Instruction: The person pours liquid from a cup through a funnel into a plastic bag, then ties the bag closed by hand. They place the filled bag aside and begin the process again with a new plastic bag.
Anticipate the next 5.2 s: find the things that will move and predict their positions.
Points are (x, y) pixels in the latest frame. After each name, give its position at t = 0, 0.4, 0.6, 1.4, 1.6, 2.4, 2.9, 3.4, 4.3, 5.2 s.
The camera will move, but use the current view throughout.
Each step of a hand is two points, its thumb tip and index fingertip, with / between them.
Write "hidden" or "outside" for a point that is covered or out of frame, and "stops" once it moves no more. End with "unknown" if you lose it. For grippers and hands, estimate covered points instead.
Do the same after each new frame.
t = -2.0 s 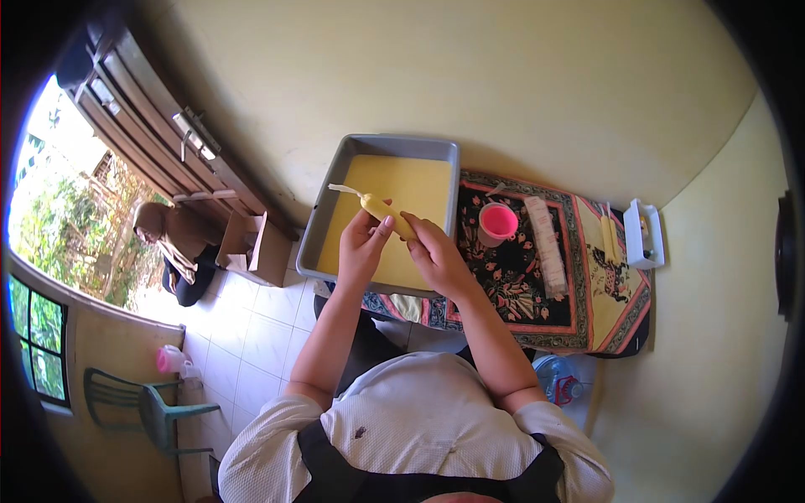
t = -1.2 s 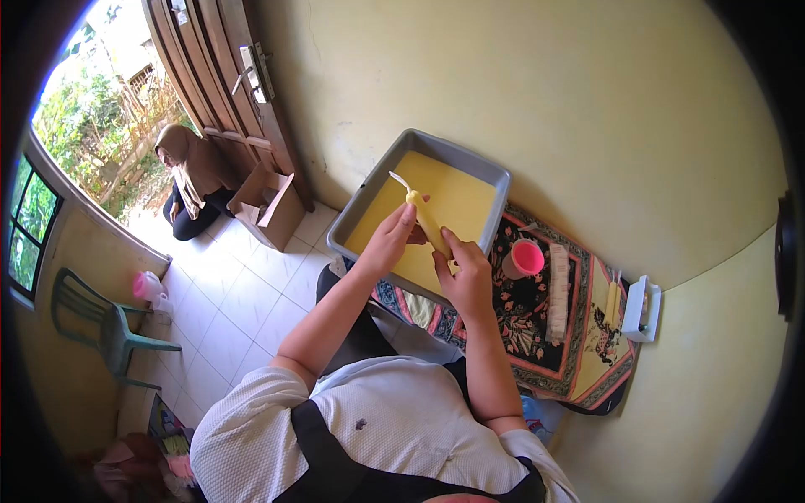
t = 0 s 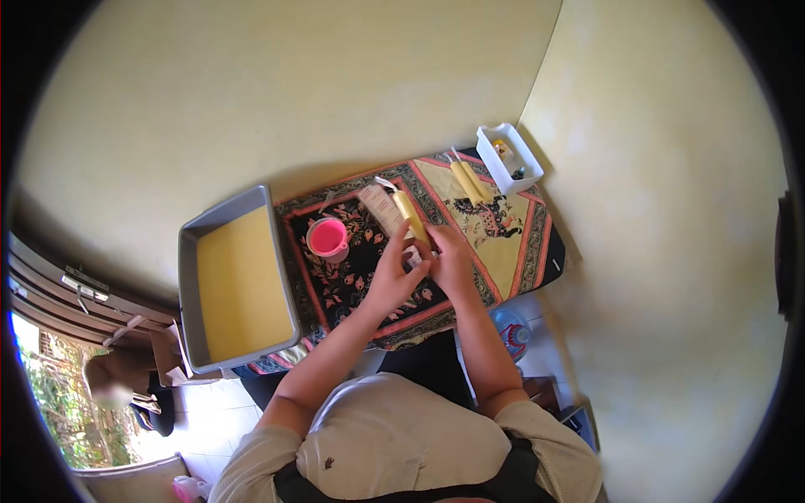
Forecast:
knotted yellow-filled plastic bag: (410, 216) (455, 188) (457, 181) (455, 185) stops
narrow clear plastic bag: hidden hidden hidden hidden hidden hidden hidden (392, 282) (192, 258) (185, 272)
left hand: (426, 263)/(407, 222) (468, 213)/(451, 189) (472, 202)/(459, 186) (449, 229)/(443, 201) (408, 256)/(407, 239) (410, 273)/(410, 256) (405, 281)/(404, 262) (403, 298)/(400, 278) (163, 297)/(160, 286) (173, 270)/(170, 259)
right hand: (421, 243)/(424, 225) (462, 209)/(465, 196) (467, 200)/(467, 191) (460, 206)/(461, 199) (442, 239)/(441, 232) (435, 270)/(431, 261) (430, 271)/(430, 265) (393, 291)/(392, 288) (231, 218)/(235, 212) (178, 276)/(169, 259)

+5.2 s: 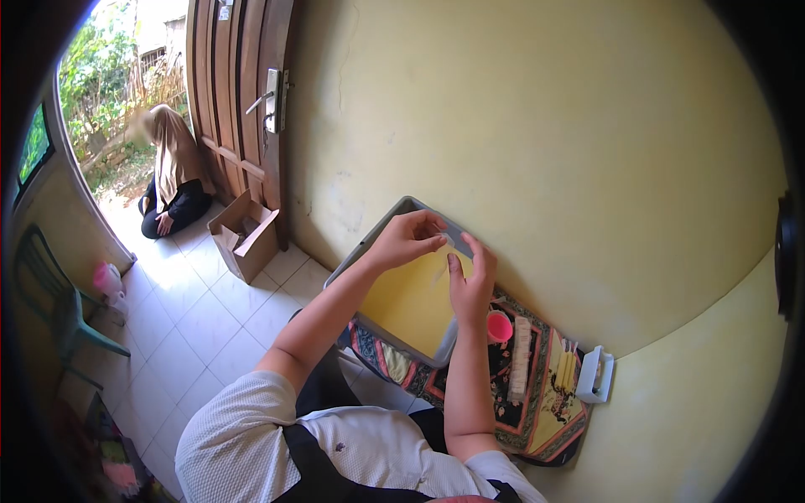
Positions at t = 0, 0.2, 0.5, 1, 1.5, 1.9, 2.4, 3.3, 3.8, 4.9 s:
narrow clear plastic bag: (445, 253) (443, 247) (442, 245) (446, 248) (450, 259) (437, 264) (431, 276) (455, 279) (458, 269) (452, 255)
pink funnel: (499, 327) (499, 327) (499, 327) (499, 327) (499, 327) (499, 327) (496, 321) (513, 289) (476, 260) (492, 241)
left hand: (443, 241)/(441, 230) (438, 238)/(439, 227) (434, 240)/(436, 232) (440, 251)/(437, 234) (442, 257)/(431, 254) (436, 252)/(435, 261) (443, 263)/(429, 266) (456, 274)/(450, 272) (465, 275)/(456, 269) (459, 252)/(453, 248)
right hand: (451, 253)/(463, 239) (440, 256)/(451, 242) (438, 255)/(448, 242) (453, 245)/(454, 246) (455, 254)/(459, 251) (446, 266)/(449, 262) (496, 333)/(498, 327) (525, 304)/(533, 295) (474, 274)/(478, 271) (489, 264)/(493, 258)

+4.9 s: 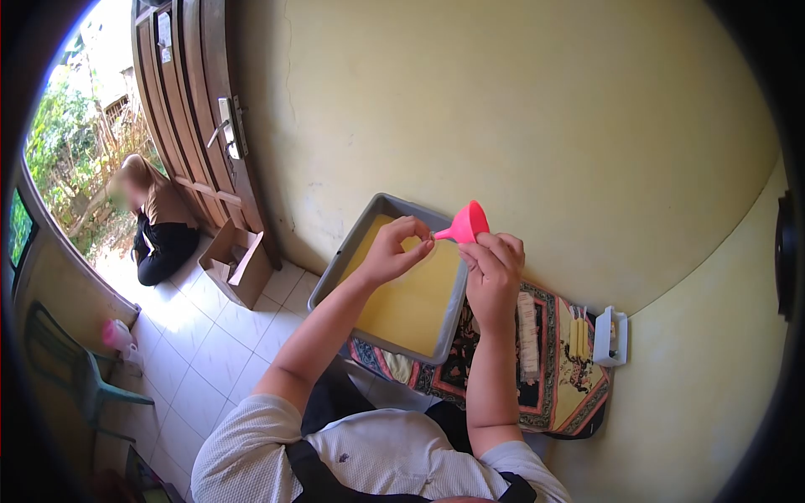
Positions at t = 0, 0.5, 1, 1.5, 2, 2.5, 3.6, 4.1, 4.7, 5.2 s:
narrow clear plastic bag: (425, 249) (427, 260) (410, 280) (400, 269) (385, 270) (378, 278) (395, 270) stops
pink funnel: (467, 225) (454, 229) (444, 223) (411, 190) (391, 178) (398, 181) (411, 190) (421, 195) stops
clear plastic cup: (488, 319) (488, 319) (488, 319) (493, 314) (493, 279) (426, 280) (453, 225) (465, 184) (456, 174) (451, 171)
left hand: (432, 245)/(425, 241) (436, 250)/(435, 241) (433, 243)/(437, 243) (402, 210)/(409, 216) (384, 199)/(396, 206) (387, 199)/(400, 206) (402, 207)/(412, 214) (410, 212)/(416, 220) stops
right hand: (463, 252)/(464, 245) (460, 254)/(455, 248) (455, 248)/(451, 245) (479, 320)/(514, 291) (477, 293)/(515, 267) (430, 289)/(417, 264) (447, 238)/(467, 220) (461, 201)/(475, 164) (460, 196)/(460, 155) (459, 195)/(453, 155)

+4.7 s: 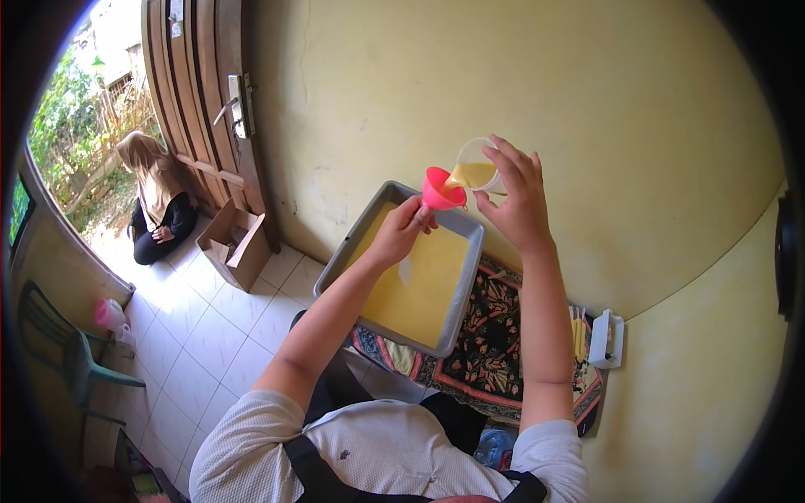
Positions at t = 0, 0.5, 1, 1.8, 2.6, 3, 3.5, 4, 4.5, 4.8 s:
pink funnel: (441, 190) (439, 188) (438, 188) (435, 186) (435, 185) (437, 185) (438, 187) (444, 192) (474, 187) (514, 236)
clear plastic cup: (481, 167) (477, 164) (470, 161) (459, 163) (479, 226) (496, 244) (495, 300) (492, 307) stops
right hand: (480, 189)/(485, 149) (479, 189)/(479, 148) (474, 188)/(470, 149) (463, 186)/(450, 157) (473, 244)/(493, 219) (489, 258)/(510, 245) (486, 312)/(503, 306) (480, 245)/(494, 223) (463, 210)/(472, 202) (503, 258)/(514, 253)

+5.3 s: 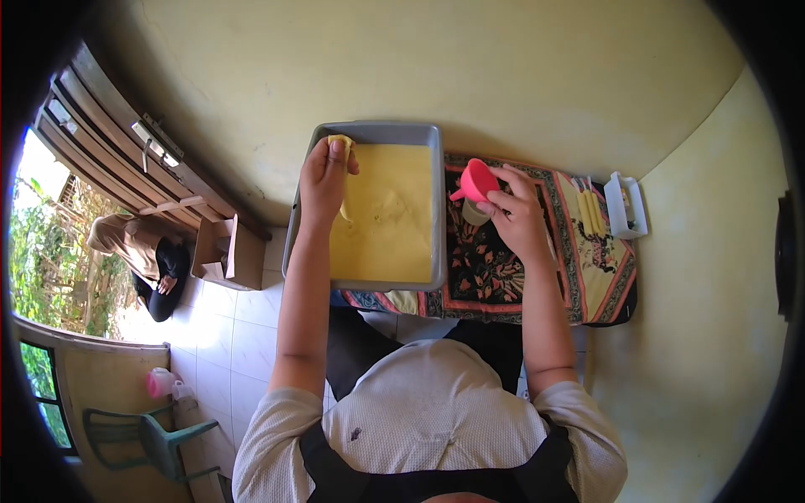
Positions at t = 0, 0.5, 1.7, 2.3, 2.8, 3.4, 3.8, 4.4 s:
narrow clear plastic bag: (345, 189) (344, 189) (341, 195) (337, 191) (353, 196) (375, 197) (376, 201) (377, 208)
pink funnel: (475, 182) (448, 188) (491, 200) (484, 200) stops
left hand: (337, 139)/(352, 149) (335, 138)/(350, 148) (338, 139)/(352, 148) (337, 136)/(355, 131) (337, 149)/(354, 142) (360, 172)/(354, 169) stops
right hand: (480, 206)/(487, 197) (453, 213)/(458, 203) (487, 214)/(492, 207) (353, 173)/(357, 152) (345, 167)/(356, 171) (361, 159)/(367, 170) (369, 158)/(370, 170) (368, 161)/(367, 176)

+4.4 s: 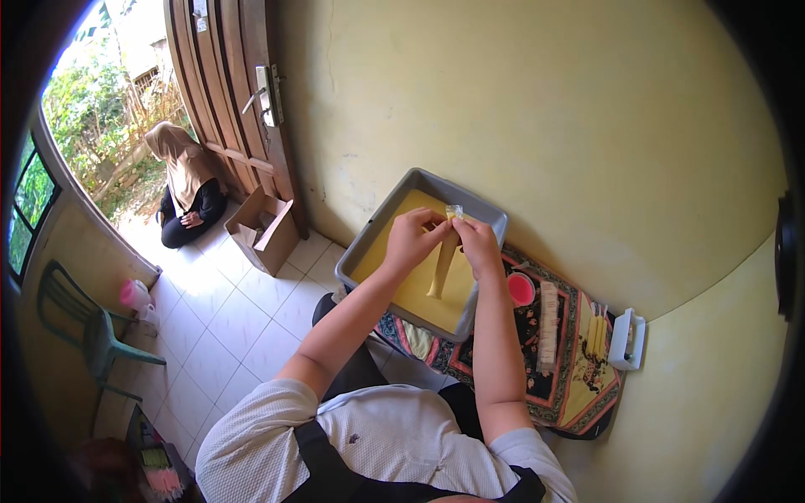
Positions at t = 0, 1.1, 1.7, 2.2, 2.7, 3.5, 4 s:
narrow clear plastic bag: (444, 257) (429, 257) (433, 256) (448, 236) (452, 236) (436, 250) (438, 232)
right hand: (455, 217)/(446, 228) (451, 220)/(437, 223) (452, 218)/(437, 218) (459, 215)/(443, 222) (461, 216)/(443, 210) (455, 219)/(439, 210) (446, 218)/(429, 216)

